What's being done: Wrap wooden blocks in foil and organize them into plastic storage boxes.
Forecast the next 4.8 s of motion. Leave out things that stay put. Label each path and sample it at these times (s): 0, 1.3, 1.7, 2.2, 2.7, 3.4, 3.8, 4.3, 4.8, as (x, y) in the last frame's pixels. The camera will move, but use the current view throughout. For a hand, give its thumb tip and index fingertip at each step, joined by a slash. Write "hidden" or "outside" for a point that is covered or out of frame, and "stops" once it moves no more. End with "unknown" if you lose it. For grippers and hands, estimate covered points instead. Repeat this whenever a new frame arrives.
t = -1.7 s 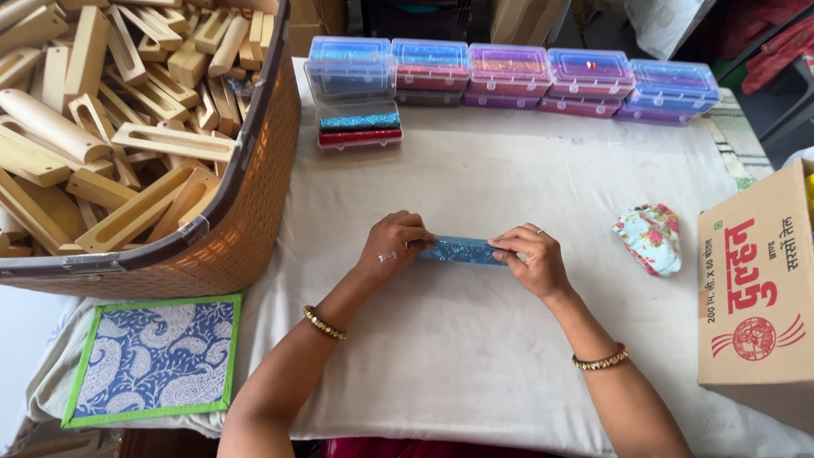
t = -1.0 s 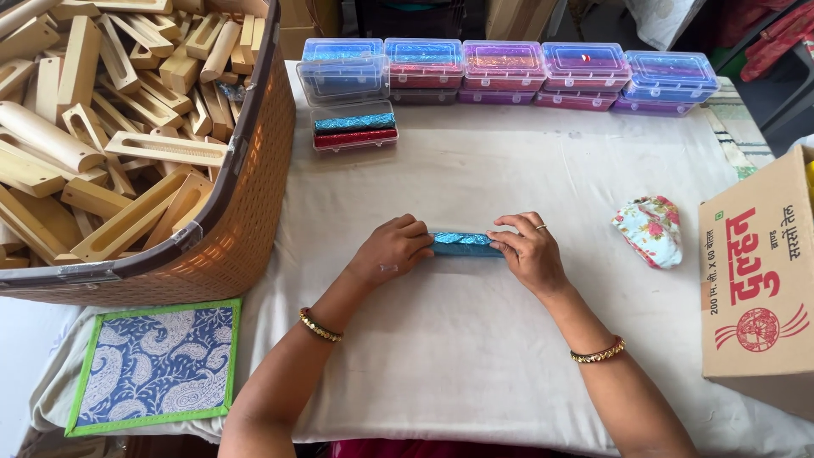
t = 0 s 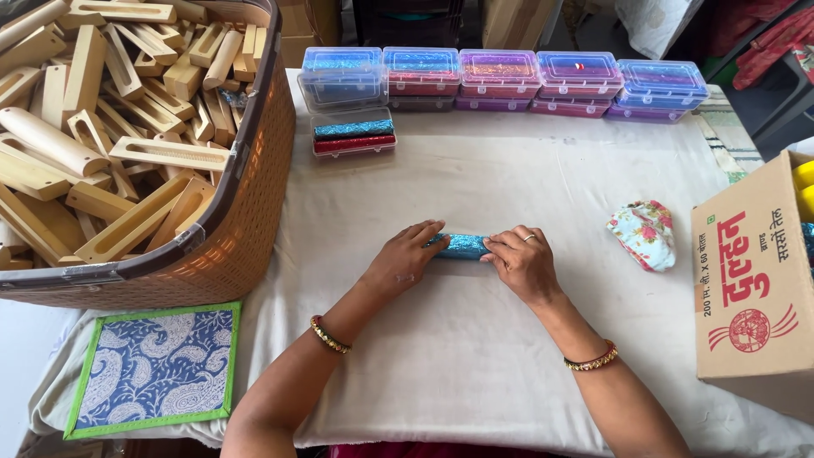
blue foil-wrapped block: (463, 246) (452, 245) (447, 245) (438, 242) (440, 242) (397, 212) (392, 218) (392, 221) (397, 223)
clear plastic box with foil-wrapped blocks: (354, 134) (354, 134) (354, 134) (353, 130) (369, 155) (401, 242) stops
left hand: (421, 254)/(448, 237) (423, 251)/(443, 236) (423, 255)/(442, 239) (359, 154)/(360, 135) (371, 173)/(378, 173) (384, 263)/(395, 253) (357, 230)/(360, 205) (360, 231)/(358, 214) (362, 231)/(358, 224)
right hand: (482, 254)/(486, 244) (475, 248)/(467, 247) (458, 257)/(464, 249) (463, 251)/(467, 246) (463, 250)/(470, 247) (422, 218)/(427, 217) (414, 214)/(415, 204) (412, 216)/(416, 209) (423, 207)/(421, 196)

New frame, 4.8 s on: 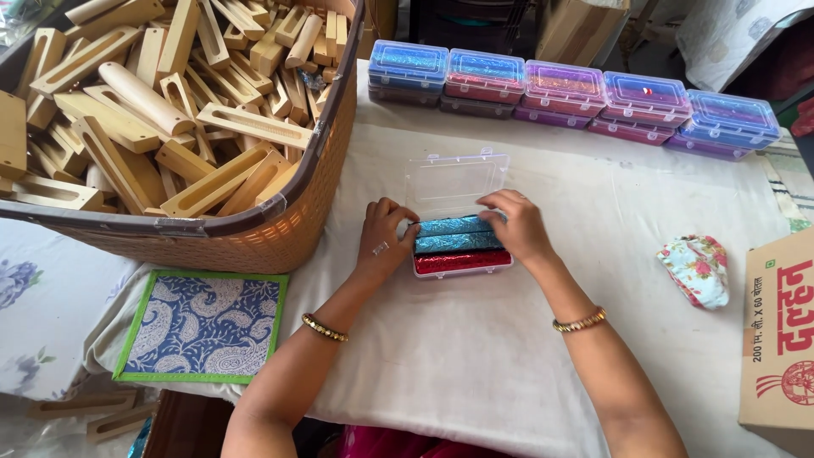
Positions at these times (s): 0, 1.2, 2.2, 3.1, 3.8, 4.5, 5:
blue foil-wrapped block: (453, 226) (459, 227) (455, 224) (456, 223) (454, 228) (459, 218) (528, 162)
clear plastic box with foil-wrapped blocks: (459, 247) (461, 247) (464, 242) (464, 238) (466, 255) (471, 244) (548, 173)
left hand: (417, 230)/(415, 222) (427, 261)/(419, 252) (435, 283)/(440, 230) (436, 285)/(448, 245) (435, 298)/(446, 242) (425, 264)/(424, 213) (444, 268)/(445, 210)
right hand: (481, 214)/(480, 203) (493, 263)/(489, 244) (484, 280)/(485, 248) (483, 276)/(482, 257) (484, 274)/(485, 257) (487, 273)/(495, 229) (566, 205)/(573, 182)

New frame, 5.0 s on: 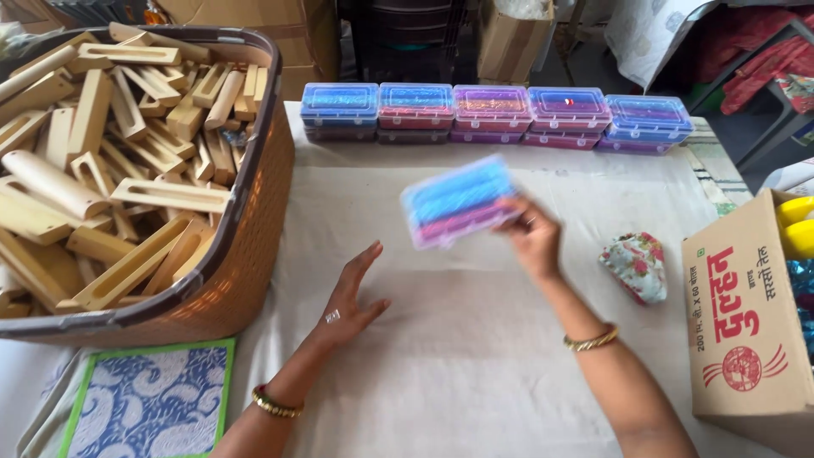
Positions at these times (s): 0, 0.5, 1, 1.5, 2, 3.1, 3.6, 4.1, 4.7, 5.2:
blue foil-wrapped block: (457, 186) (682, 96) (667, 101) (668, 96) (661, 96) hidden hidden hidden hidden hidden
clear plastic box with foil-wrapped blocks: (460, 202) (678, 106) (665, 110) (667, 104) (663, 104) (658, 97) stops
left hand: (388, 304)/(379, 247) (377, 306)/(373, 261) (371, 298)/(374, 274) (371, 298)/(374, 277) (371, 300)/(374, 280) (377, 313)/(376, 286) (382, 314)/(380, 278) (379, 316)/(382, 281) (406, 306)/(409, 289) (462, 269)/(453, 250)
right hand: (500, 221)/(502, 200) (682, 130)/(714, 110) (678, 139)/(705, 117) (670, 145)/(717, 95) (630, 151)/(644, 115) (375, 309)/(362, 299) (356, 330)/(339, 323) (351, 331)/(351, 330) (414, 291)/(411, 291) (467, 278)/(470, 275)

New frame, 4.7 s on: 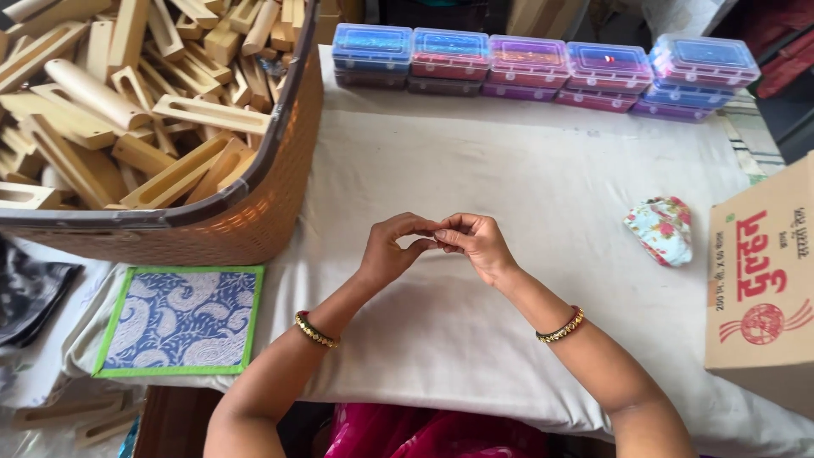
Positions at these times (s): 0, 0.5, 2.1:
left hand: (432, 243)/(437, 226) (487, 217)/(479, 198) (506, 241)/(513, 231)
right hand: (440, 231)/(437, 232) (492, 225)/(495, 222) unknown

